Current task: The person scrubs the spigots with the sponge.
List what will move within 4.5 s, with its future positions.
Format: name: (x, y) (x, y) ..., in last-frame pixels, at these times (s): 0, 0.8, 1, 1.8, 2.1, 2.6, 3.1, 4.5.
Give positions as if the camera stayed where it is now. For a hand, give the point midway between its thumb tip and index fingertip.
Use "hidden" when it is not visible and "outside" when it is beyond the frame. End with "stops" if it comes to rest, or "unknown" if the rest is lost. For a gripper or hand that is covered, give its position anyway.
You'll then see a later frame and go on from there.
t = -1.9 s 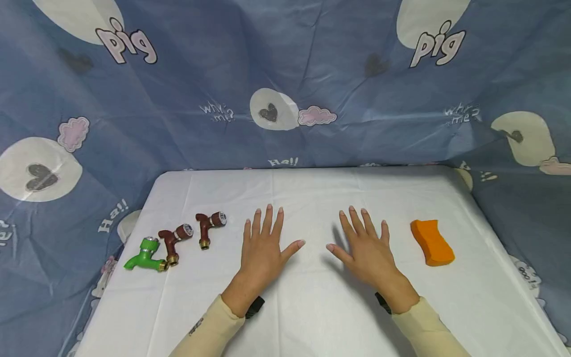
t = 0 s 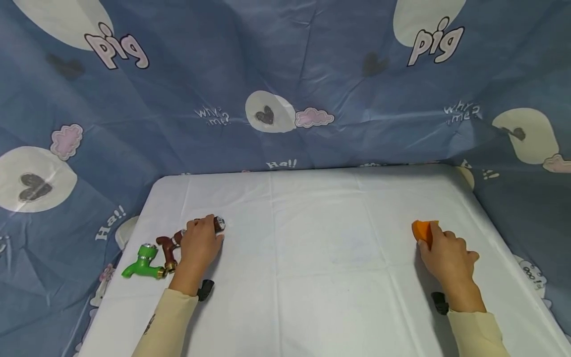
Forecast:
orange sponge: (425, 232) (334, 237) (299, 238) (306, 225) (327, 228) (300, 239) (306, 232) (305, 221)
brown spigot with silver cap: (216, 225) (263, 226) (276, 227) (284, 231) (284, 226) (288, 216) (289, 229) (287, 231)
left hand: (210, 226) (255, 211) (270, 213) (275, 212) (271, 210) (287, 214) stops
right hand: (420, 233) (330, 235) (299, 242) (304, 233) (321, 231) (302, 247) (306, 240) (304, 230)

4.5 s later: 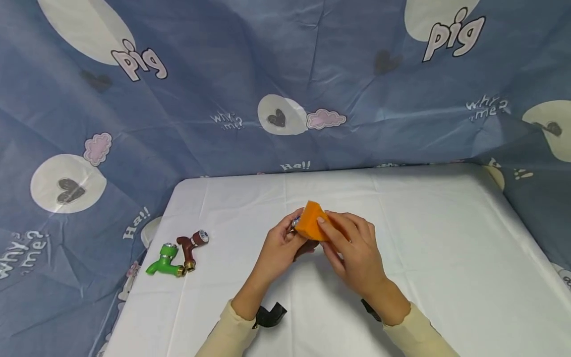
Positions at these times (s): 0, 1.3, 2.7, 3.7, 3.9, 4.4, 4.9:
orange sponge: (314, 223) (317, 256) (342, 259) (313, 246) (315, 249) (324, 259) (333, 249)
brown spigot with silver cap: (298, 233) (304, 230) (308, 239) (298, 234) stops
left hand: (301, 218) (297, 220) (297, 233) (298, 223) (297, 223) (295, 220) (292, 219)
right hand: (314, 232) (321, 260) (342, 261) (314, 252) (316, 255) (324, 262) (333, 253)

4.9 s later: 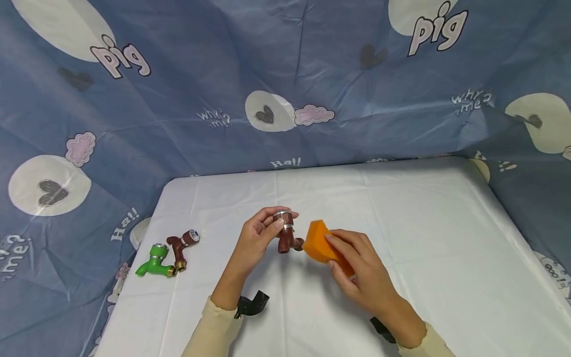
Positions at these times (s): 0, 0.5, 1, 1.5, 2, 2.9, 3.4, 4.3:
orange sponge: (322, 245) (304, 246) (309, 247) (310, 252) (304, 235) (312, 248) (331, 222) (319, 241)
brown spigot with silver cap: (287, 235) (288, 229) (281, 226) (283, 221) (285, 220) (284, 213) (290, 215) (299, 223)
left hand: (281, 216) (283, 213) (272, 208) (266, 209) (272, 216) (266, 211) (281, 222) (289, 228)
right hand: (322, 249) (305, 254) (310, 256) (313, 257) (305, 241) (312, 253) (327, 229) (318, 247)

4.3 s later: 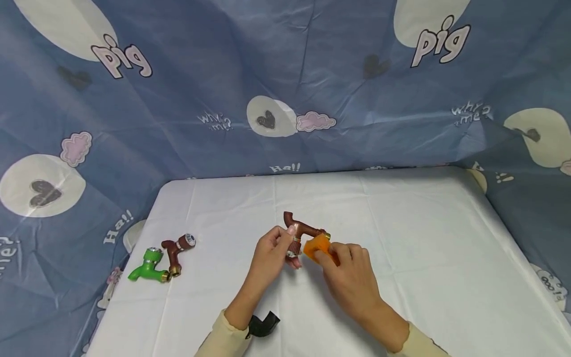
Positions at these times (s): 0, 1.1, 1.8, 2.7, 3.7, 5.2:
orange sponge: (319, 249) (319, 235) (317, 243) (315, 242) (331, 236) (313, 255)
brown spigot with silver cap: (299, 230) (289, 230) (297, 233) (298, 260) (289, 240) (293, 244)
left hand: (288, 235) (284, 224) (292, 231) (298, 245) (286, 241) (290, 243)
right hand: (317, 255) (316, 238) (308, 247) (318, 245) (328, 239) (318, 259)

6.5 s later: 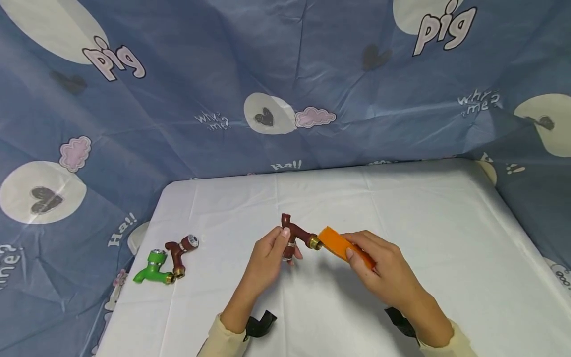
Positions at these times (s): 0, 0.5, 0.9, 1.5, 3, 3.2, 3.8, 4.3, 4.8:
orange sponge: (341, 246) (323, 279) (319, 254) (337, 236) (339, 257) (356, 251) (380, 264) (386, 266) (390, 268)
brown spigot with silver cap: (294, 233) (292, 228) (292, 227) (299, 231) (299, 225) (305, 225) (335, 226) (352, 206) (372, 194)
left hand: (288, 236) (284, 231) (285, 236) (288, 236) (288, 229) (294, 229) (321, 222) (337, 202) (357, 190)
right hand: (336, 247) (321, 269) (317, 265) (335, 243) (337, 267) (354, 263) (379, 274) (383, 276) (388, 277)

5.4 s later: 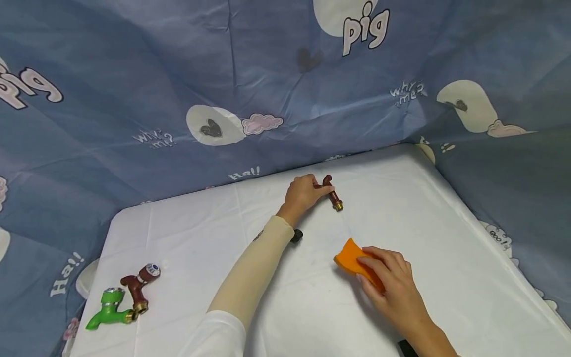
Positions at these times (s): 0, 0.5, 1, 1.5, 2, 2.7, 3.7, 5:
orange sponge: (353, 260) (354, 262) (351, 263) (347, 261) (344, 259) (349, 260) (346, 262) (304, 263)
brown spigot with silver cap: (138, 286) (138, 286) (138, 286) (138, 286) (138, 286) (138, 286) (140, 279) (200, 265)
left hand: (318, 191) (318, 190) (307, 195) (243, 230) (192, 264) (148, 289) (141, 282) (209, 252)
right hand: (352, 269) (354, 264) (350, 268) (344, 262) (344, 258) (351, 257) (344, 260) (302, 262)

